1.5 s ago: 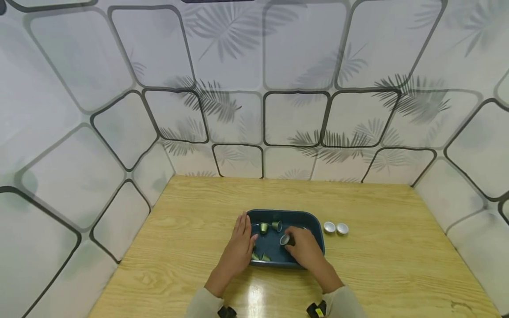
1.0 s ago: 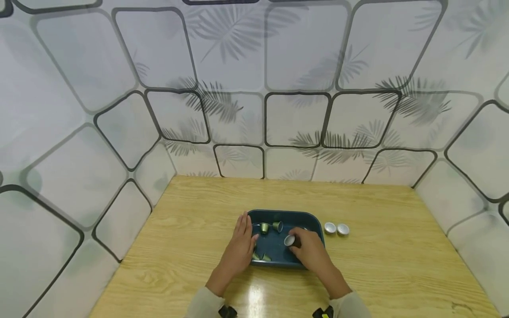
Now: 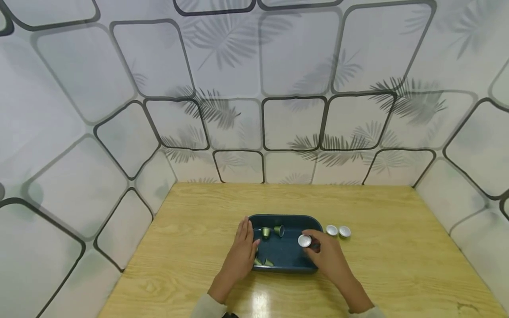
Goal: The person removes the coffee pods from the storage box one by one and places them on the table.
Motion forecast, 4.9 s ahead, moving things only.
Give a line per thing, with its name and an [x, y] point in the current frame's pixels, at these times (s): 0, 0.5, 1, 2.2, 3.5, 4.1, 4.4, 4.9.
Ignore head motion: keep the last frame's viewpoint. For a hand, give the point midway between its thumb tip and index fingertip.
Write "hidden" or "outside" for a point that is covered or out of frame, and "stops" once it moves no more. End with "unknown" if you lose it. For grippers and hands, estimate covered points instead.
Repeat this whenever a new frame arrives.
green coffee pod with silver top: [305, 241] [313, 241] [320, 240] [351, 236] [362, 233] [360, 231] stops
right hand: [303, 241] [311, 241] [317, 240] [348, 235] [359, 232] stops

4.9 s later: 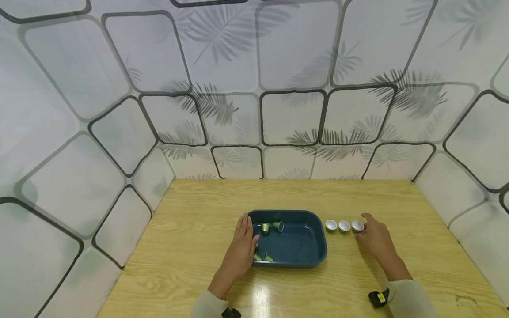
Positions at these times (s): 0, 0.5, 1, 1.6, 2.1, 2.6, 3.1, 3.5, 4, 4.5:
right hand: [359, 224] [361, 230] [346, 231] [318, 233] [293, 242] [281, 245] [274, 248] [269, 250] [263, 252] [260, 254]

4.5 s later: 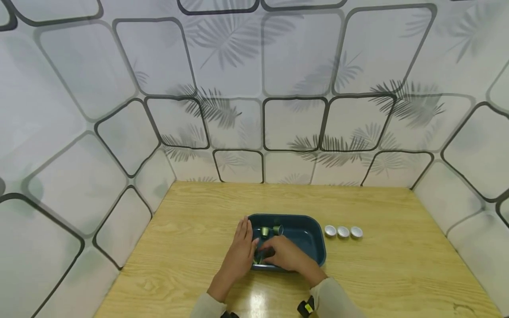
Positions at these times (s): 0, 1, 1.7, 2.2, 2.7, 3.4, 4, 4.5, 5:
green coffee pod with silver top: [265, 261] [265, 258] [266, 256] [269, 252] [273, 249] [280, 249] [290, 249] [302, 249] [311, 249]
right hand: [259, 258] [261, 259] [261, 254] [265, 250] [270, 249] [277, 250] [287, 250] [299, 248] [308, 249]

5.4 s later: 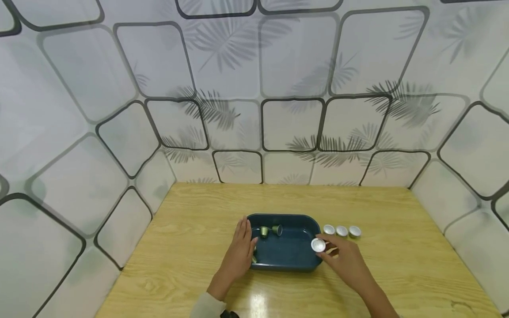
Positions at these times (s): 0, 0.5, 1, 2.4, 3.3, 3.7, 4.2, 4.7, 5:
green coffee pod with silver top: [318, 246] [330, 245] [340, 244] [365, 239] [373, 234] [373, 234] [370, 233] stops
right hand: [315, 245] [327, 245] [337, 244] [363, 241] [370, 235] stops

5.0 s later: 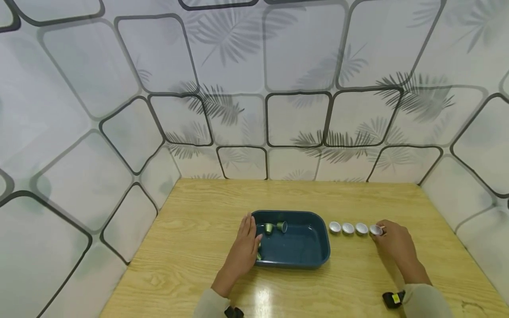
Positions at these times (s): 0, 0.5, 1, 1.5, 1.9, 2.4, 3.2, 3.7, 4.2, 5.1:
right hand: [375, 232] [385, 232] [391, 232] [356, 231] [330, 231] [303, 239] [280, 249] [271, 248] [267, 248] [259, 257]

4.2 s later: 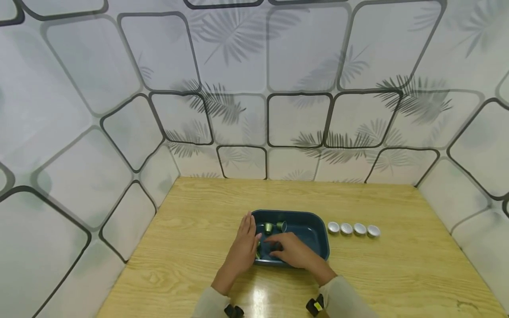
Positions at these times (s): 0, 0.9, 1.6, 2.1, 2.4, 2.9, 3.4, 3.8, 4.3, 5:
green coffee pod with silver top: [258, 255] [258, 255] [261, 252] [267, 251] [268, 250] [268, 246] [274, 242] [282, 241] [287, 241] [301, 243]
right hand: [266, 248] [259, 256] [260, 255] [264, 252] [264, 251] [266, 248] [272, 243] [280, 242] [285, 241] [299, 243]

